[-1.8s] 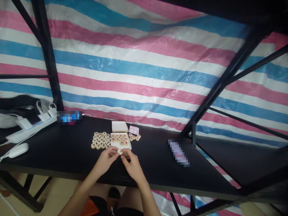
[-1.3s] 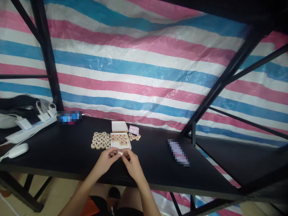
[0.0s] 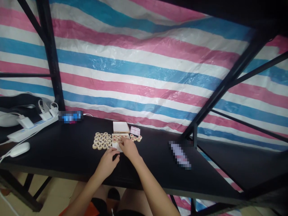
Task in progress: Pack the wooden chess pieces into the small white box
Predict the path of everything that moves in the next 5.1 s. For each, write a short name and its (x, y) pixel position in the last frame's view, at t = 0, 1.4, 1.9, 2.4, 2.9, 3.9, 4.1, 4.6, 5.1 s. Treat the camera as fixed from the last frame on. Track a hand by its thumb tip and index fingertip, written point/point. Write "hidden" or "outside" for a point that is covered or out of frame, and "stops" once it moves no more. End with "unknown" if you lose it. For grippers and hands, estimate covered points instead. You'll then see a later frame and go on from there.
round wooden chess piece with red character: (132, 140) (132, 140) (132, 140) (132, 140) (134, 142) (123, 156) (123, 154) stops
right hand: (121, 143)/(120, 142) (125, 148)/(119, 149) (127, 147)/(120, 146) (125, 148)/(118, 147) (137, 147)/(132, 142) (125, 159)/(121, 152) (124, 157)/(121, 152) (124, 156)/(122, 155) (125, 155)/(123, 154)

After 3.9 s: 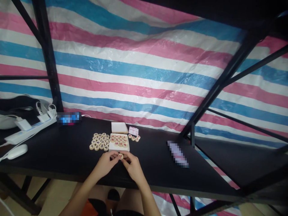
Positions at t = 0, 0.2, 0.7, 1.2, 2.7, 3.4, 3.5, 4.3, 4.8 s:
round wooden chess piece with red character: (121, 156) (120, 154) (121, 154) (121, 153) (122, 156) (121, 156) (120, 156) (111, 143) (112, 143)
left hand: (121, 156)/(123, 157) (120, 155)/(122, 156) (119, 153)/(121, 158) (119, 156)/(122, 156) (122, 157)/(122, 157) (120, 157)/(121, 156) (120, 158)/(121, 157) (113, 154)/(115, 149) (111, 151)/(113, 146)
right hand: (123, 159)/(119, 152) (121, 157)/(119, 152) (122, 156)/(120, 155) (122, 155)/(121, 154) (124, 157)/(121, 158) (120, 160)/(120, 155) (121, 159)/(119, 156) (112, 144)/(111, 146) (137, 143)/(136, 141)

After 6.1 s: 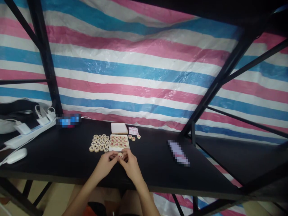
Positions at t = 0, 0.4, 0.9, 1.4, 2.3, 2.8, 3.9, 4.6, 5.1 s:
round wooden chess piece with red character: (120, 155) (118, 154) (119, 155) (119, 154) (119, 154) (125, 149) stops
round wooden chess piece with red character: (133, 139) (133, 139) (133, 139) (133, 139) (133, 139) (133, 139) (133, 139) (124, 151) (122, 154)
left hand: (119, 156)/(122, 155) (117, 153)/(120, 153) (117, 155)/(120, 151) (117, 156)/(119, 154) (118, 155)/(118, 152) (115, 155)/(118, 150) (114, 156)/(117, 150) (118, 156)/(121, 157) (118, 157)/(123, 155)
right hand: (119, 157)/(120, 152) (119, 157)/(116, 156) (121, 154)/(120, 157) (121, 157)/(119, 155) (119, 159)/(118, 152) (125, 151)/(124, 146) (139, 145)/(132, 138) (123, 153)/(124, 149) (120, 156)/(122, 153)

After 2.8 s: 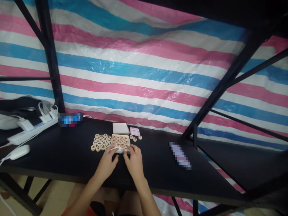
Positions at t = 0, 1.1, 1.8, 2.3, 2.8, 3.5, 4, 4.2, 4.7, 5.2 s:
round wooden chess piece with red character: (135, 139) (135, 139) (126, 151) (123, 155) (121, 154) (121, 156) (120, 156) (122, 152) (122, 152) (120, 155)
left hand: (116, 155)/(119, 150) (115, 156)/(119, 150) (120, 156)/(123, 157) (120, 157)/(124, 155) (121, 156)/(123, 158) (121, 154)/(119, 161) (119, 154)/(121, 159) (119, 153)/(121, 152) stops
right hand: (126, 151)/(125, 147) (140, 145)/(134, 138) (125, 153)/(126, 149) (121, 156)/(123, 153) (124, 154)/(123, 149) (122, 155)/(120, 155) (122, 154)/(120, 154) (123, 154)/(120, 153) (122, 155)/(121, 153) (121, 159)/(120, 153)

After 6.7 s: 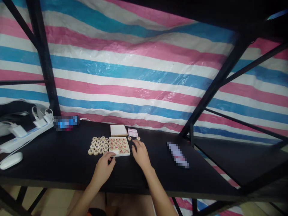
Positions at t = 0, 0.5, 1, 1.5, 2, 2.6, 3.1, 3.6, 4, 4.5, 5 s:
round wooden chess piece with red character: (138, 139) (139, 145) (121, 160) (119, 157) (119, 157) (119, 158) (120, 157) (120, 158) (119, 157) (120, 162) (119, 156)
left hand: (113, 157)/(116, 155) (112, 156)/(115, 153) (118, 158)/(121, 158) (118, 157)/(121, 157) (118, 159)/(120, 160) (120, 159)/(121, 158) (119, 159)/(120, 156) (116, 160)/(119, 157) (116, 159)/(120, 156) (116, 161)/(121, 163) (117, 159)/(119, 154)
right hand: (133, 145)/(131, 139) (140, 147)/(137, 146) (122, 163)/(118, 155) (120, 159)/(117, 155) (121, 158)/(119, 153) (120, 162)/(118, 154) (121, 159)/(118, 155) (121, 158)/(120, 154) (121, 160)/(119, 158) (123, 161)/(119, 162) (121, 159)/(117, 157)

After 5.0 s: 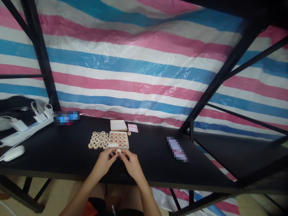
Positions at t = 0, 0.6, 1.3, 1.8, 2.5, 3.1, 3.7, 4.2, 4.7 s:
round wooden chess piece with red character: (118, 151) (115, 144) stops
round wooden chess piece with red character: (129, 133) (129, 133) (129, 133) (131, 135) (121, 150) (120, 152) stops
left hand: (117, 154)/(119, 149) (113, 146)/(115, 141) (116, 150)/(119, 147) (112, 150)/(115, 147) (119, 152)/(122, 155) (119, 153)/(119, 155) stops
right hand: (121, 154)/(117, 152) (123, 151)/(121, 150) (125, 149)/(122, 148) (132, 139)/(129, 135) (120, 153)/(120, 149) (120, 153)/(118, 151) stops

